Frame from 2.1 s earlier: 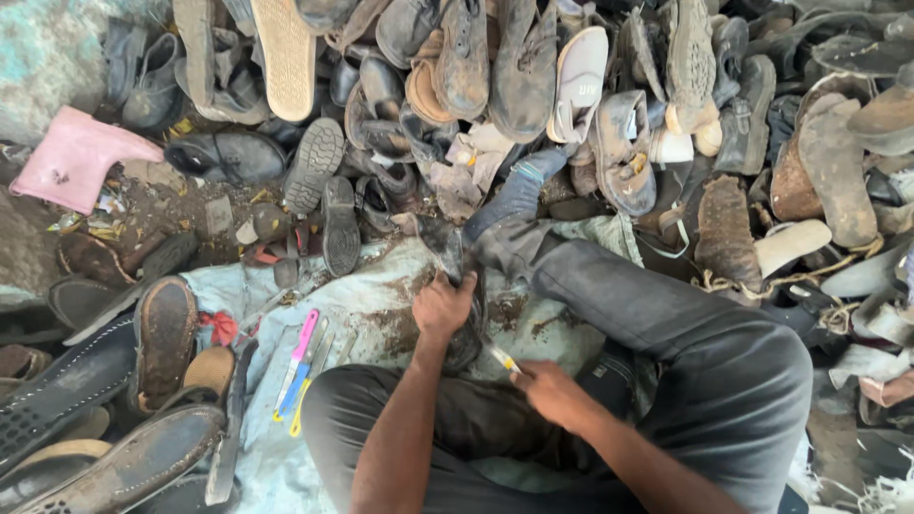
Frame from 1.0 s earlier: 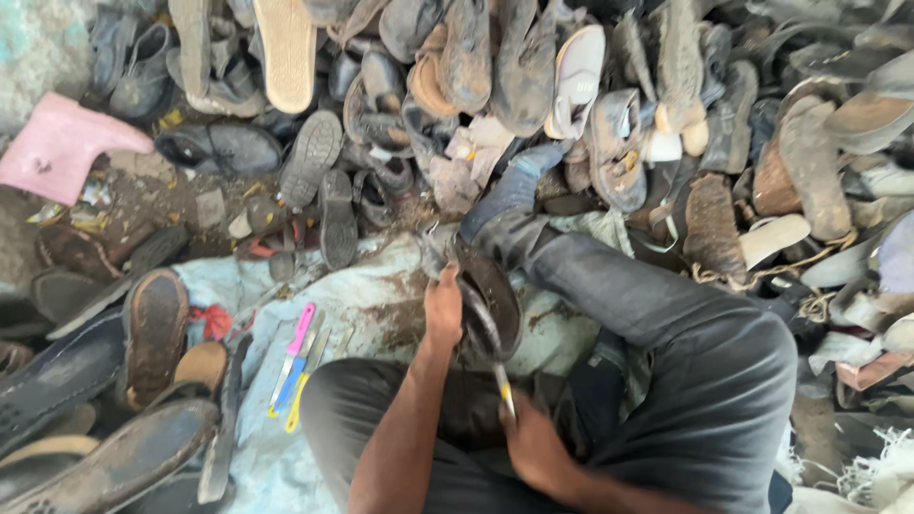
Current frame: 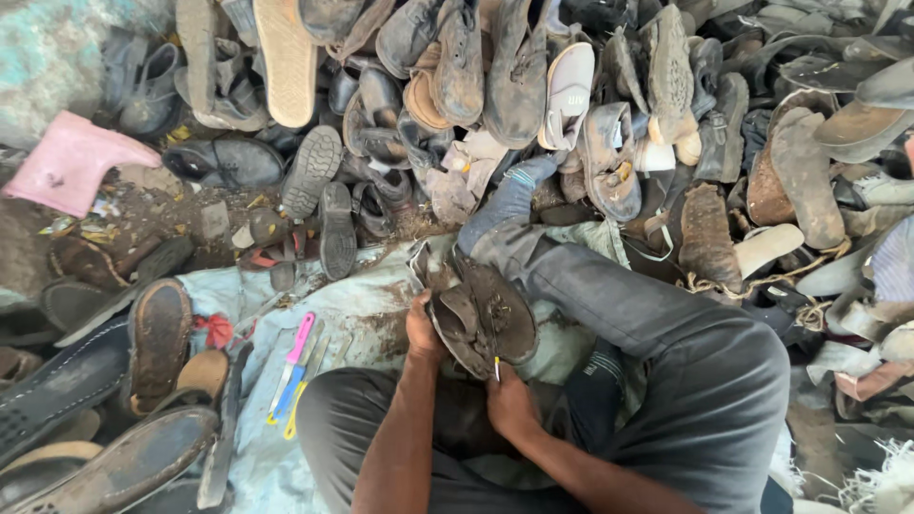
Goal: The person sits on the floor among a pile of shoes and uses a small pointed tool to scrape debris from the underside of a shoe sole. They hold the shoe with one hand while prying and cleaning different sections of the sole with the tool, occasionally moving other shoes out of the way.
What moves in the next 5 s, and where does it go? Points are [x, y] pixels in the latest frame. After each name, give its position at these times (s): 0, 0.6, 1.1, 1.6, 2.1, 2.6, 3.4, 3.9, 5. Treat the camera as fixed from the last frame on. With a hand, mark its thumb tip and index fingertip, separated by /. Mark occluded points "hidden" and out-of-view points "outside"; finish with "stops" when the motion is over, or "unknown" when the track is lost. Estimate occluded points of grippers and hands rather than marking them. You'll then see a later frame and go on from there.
yellow-handled knife: [497, 368] [485, 366] [468, 288] [482, 311] [479, 330] [534, 340] [542, 342] [532, 341] [525, 348]
dark brown shoe sole: [501, 306] [498, 312] [488, 306] [484, 295] [488, 298] [484, 305] stops
dark leather shoe upper: [454, 317] [443, 317] [439, 323] [439, 324] [416, 334] [343, 337] [416, 312] [443, 323] [434, 326]
left hand: [426, 283]/[446, 279] [460, 287]/[451, 275] [459, 297]/[447, 291] [461, 304]/[451, 294] [447, 312]/[439, 313] [377, 303]/[368, 311] [518, 344]/[480, 300] [514, 348]/[501, 307] [492, 356]/[470, 305]
right hand: [496, 381]/[498, 376] [501, 401]/[507, 372] [484, 304]/[475, 287] [502, 331]/[497, 313] [500, 347]/[501, 343] [558, 373]/[556, 359] [561, 361]/[547, 346] [548, 352]/[533, 339] [536, 357]/[526, 344]

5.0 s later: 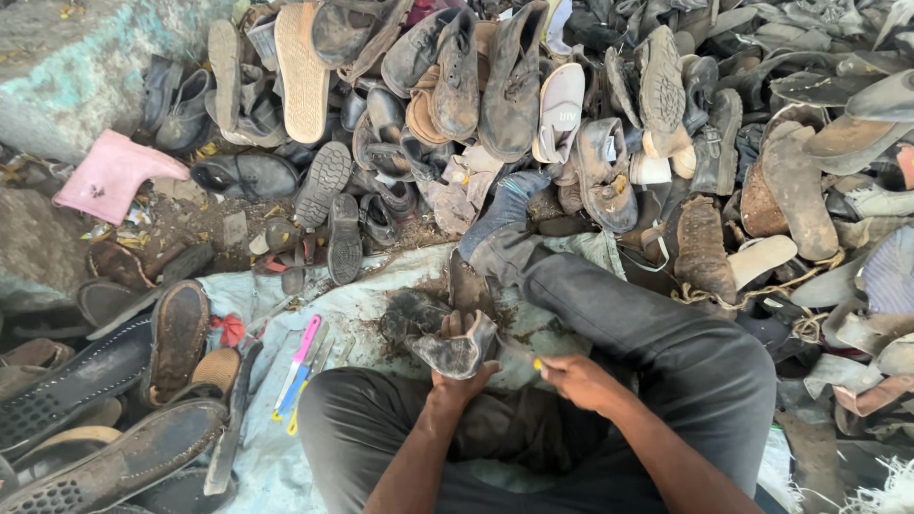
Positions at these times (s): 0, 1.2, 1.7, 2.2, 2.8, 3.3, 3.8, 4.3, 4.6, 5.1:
yellow-handled knife: [528, 358] [511, 362] [508, 365] [496, 360] [505, 359] [533, 332] [529, 342] [529, 357] [532, 325] [527, 322]
dark brown shoe sole: [471, 300] [471, 300] [471, 300] [471, 300] [463, 307] [453, 328] [131, 321] hidden hidden hidden
dark leather shoe upper: [440, 336] [413, 302] [391, 271] [347, 190] hidden hidden hidden hidden hidden hidden
small reddish-brown sandal (sole): [287, 261] [287, 261] [287, 261] [287, 261] [287, 261] [287, 261] [287, 261] [282, 253] [445, 302] [463, 295]
red sandal strap: [274, 266] [274, 266] [274, 266] [274, 266] [274, 266] [274, 266] [274, 266] [278, 259] [440, 303] [457, 293]
left hand: [496, 367]/[475, 316] [437, 294]/[420, 274] [406, 283]/[401, 274] [395, 214]/[380, 192] [494, 286]/[478, 286] [422, 342]/[424, 337] [162, 309]/[129, 300] [308, 263]/[294, 263] [461, 307]/[443, 290] [493, 303]/[462, 274]
right hand: [539, 367]/[530, 355] [528, 380]/[520, 359] [525, 384]/[516, 362] [512, 383]/[506, 362] [520, 377]/[516, 359] [544, 360]/[549, 339] [542, 366]/[543, 343] [544, 380]/[542, 358] [542, 352]/[546, 330] [540, 351]/[544, 330]

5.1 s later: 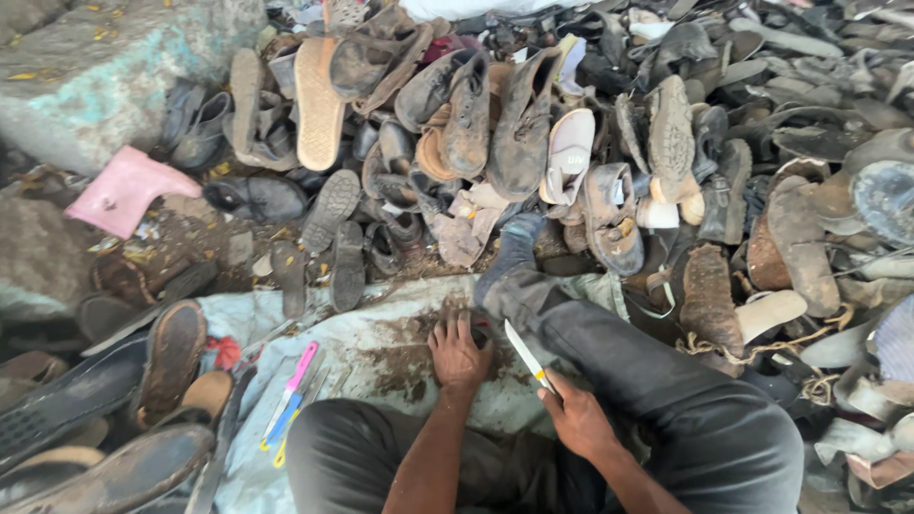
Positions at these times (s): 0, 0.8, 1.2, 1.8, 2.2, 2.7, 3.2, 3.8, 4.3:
yellow-handled knife: [530, 360] [518, 364] [517, 350] [520, 369] [509, 354] [503, 360] [502, 363] [492, 397] [496, 393]
small reddish-brown sandal (sole): [466, 328] [475, 343] [477, 344] [473, 347] [473, 350] [473, 353] [471, 353] [472, 349] [480, 341]
red sandal strap: [460, 326] [466, 333] [468, 337] [464, 339] [464, 340] [464, 343] [462, 343] [451, 338] [475, 327]
left hand: [496, 338]/[466, 306] [483, 331]/[472, 324] [486, 336]/[475, 329] [483, 336]/[472, 329] [483, 342]/[473, 333] [484, 345]/[475, 338] [482, 344]/[473, 337] [465, 332]/[454, 330] [482, 335]/[460, 305]
right hand: [541, 392]/[546, 370] [528, 381]/[527, 364] [525, 362]/[524, 353] [532, 392]/[532, 374] [521, 371]/[519, 355] [510, 377]/[509, 357] [506, 386]/[508, 370] [502, 421]/[500, 408] [503, 413]/[503, 389]

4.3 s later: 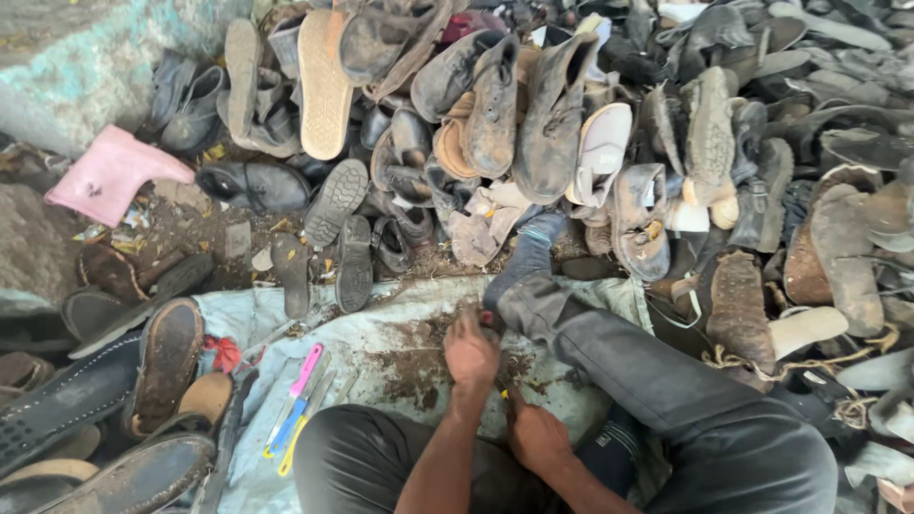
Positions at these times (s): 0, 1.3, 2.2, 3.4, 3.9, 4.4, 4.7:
yellow-handled knife: [504, 391] [486, 342] [490, 359] [510, 358] [503, 354] [512, 372] [507, 373]
small reddish-brown sandal (sole): [488, 337] [475, 368] [474, 368] [488, 349] stops
red sandal strap: [483, 323] [462, 347] [461, 357] [479, 349] [479, 355] stops
left hand: [491, 331]/[468, 299] [472, 341]/[461, 337] [460, 346]/[453, 337] [491, 361]/[490, 358] stops
right hand: [511, 413]/[511, 387] [500, 370]/[493, 346] [501, 392]/[496, 357] [528, 386]/[525, 359] [523, 387]/[518, 358] [518, 393]/[516, 360] [516, 396]/[514, 366]

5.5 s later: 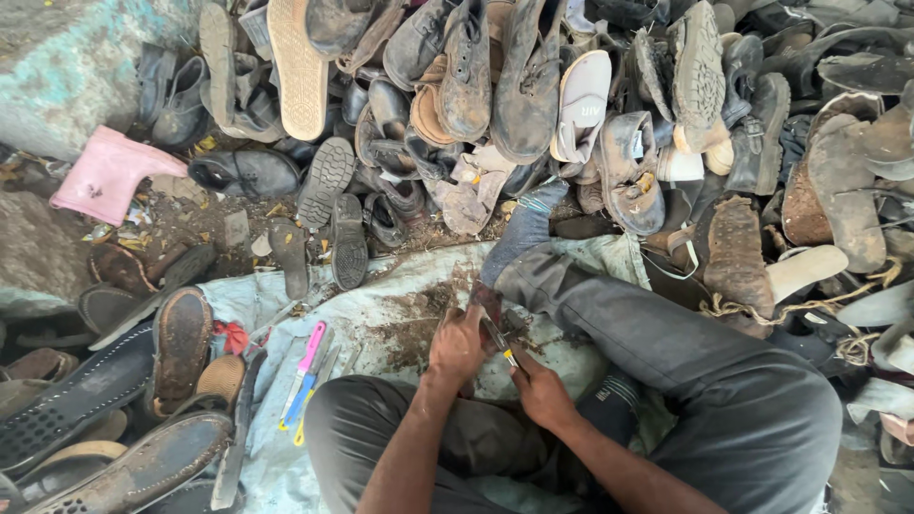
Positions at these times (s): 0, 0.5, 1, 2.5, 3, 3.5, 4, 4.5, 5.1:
yellow-handled knife: [503, 347] [496, 351] [502, 362] [503, 374] [492, 328] [495, 346] [484, 332] [474, 332] [506, 392]
red sandal strap: [473, 328] [476, 337] [481, 343] [472, 338] [472, 334] [467, 331] [469, 329] [460, 337] [422, 270]
left hand: [481, 338]/[479, 311] [474, 343]/[477, 332] [478, 341]/[477, 333] [473, 334]/[461, 323] [473, 327]/[466, 323] [471, 322]/[468, 328] [470, 328]/[464, 331] [466, 335]/[457, 337] [459, 275]/[454, 264]
right hand: [514, 368]/[515, 342] [505, 379]/[507, 347] [510, 391]/[511, 356] [510, 404]/[515, 370] [504, 358]/[502, 326] [504, 368]/[501, 328] [499, 357]/[490, 332] [495, 362]/[489, 347] [522, 418]/[512, 386]

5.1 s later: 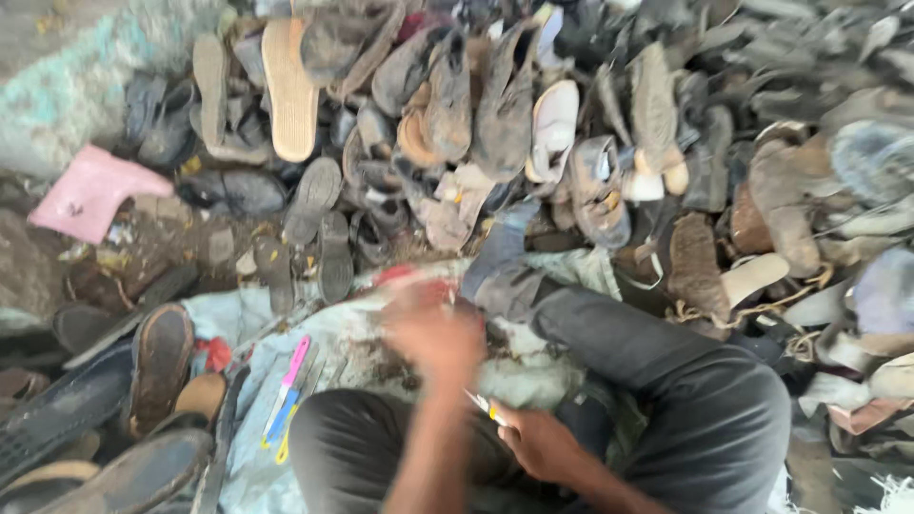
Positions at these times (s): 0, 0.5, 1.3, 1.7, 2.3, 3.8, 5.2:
yellow-handled knife: [487, 407] [500, 367] [485, 361] [491, 372] [504, 338] [475, 332] [472, 396]
dusty pinkish-grey sandal: [451, 216] [451, 216] [451, 216] [449, 215] [417, 330] [431, 343] [446, 342]
left hand: [442, 287]/[437, 277] [444, 309]/[435, 314] [319, 327]/[321, 305] [464, 212]/[425, 193] [404, 313]/[387, 313] [459, 339]/[451, 329] [445, 329]/[443, 326]
right hand: [504, 432]/[493, 400] [511, 396]/[511, 367] [493, 387]/[496, 362] [498, 400]/[499, 378] [508, 371]/[513, 348] [485, 358]/[481, 338] [479, 412]/[477, 391]

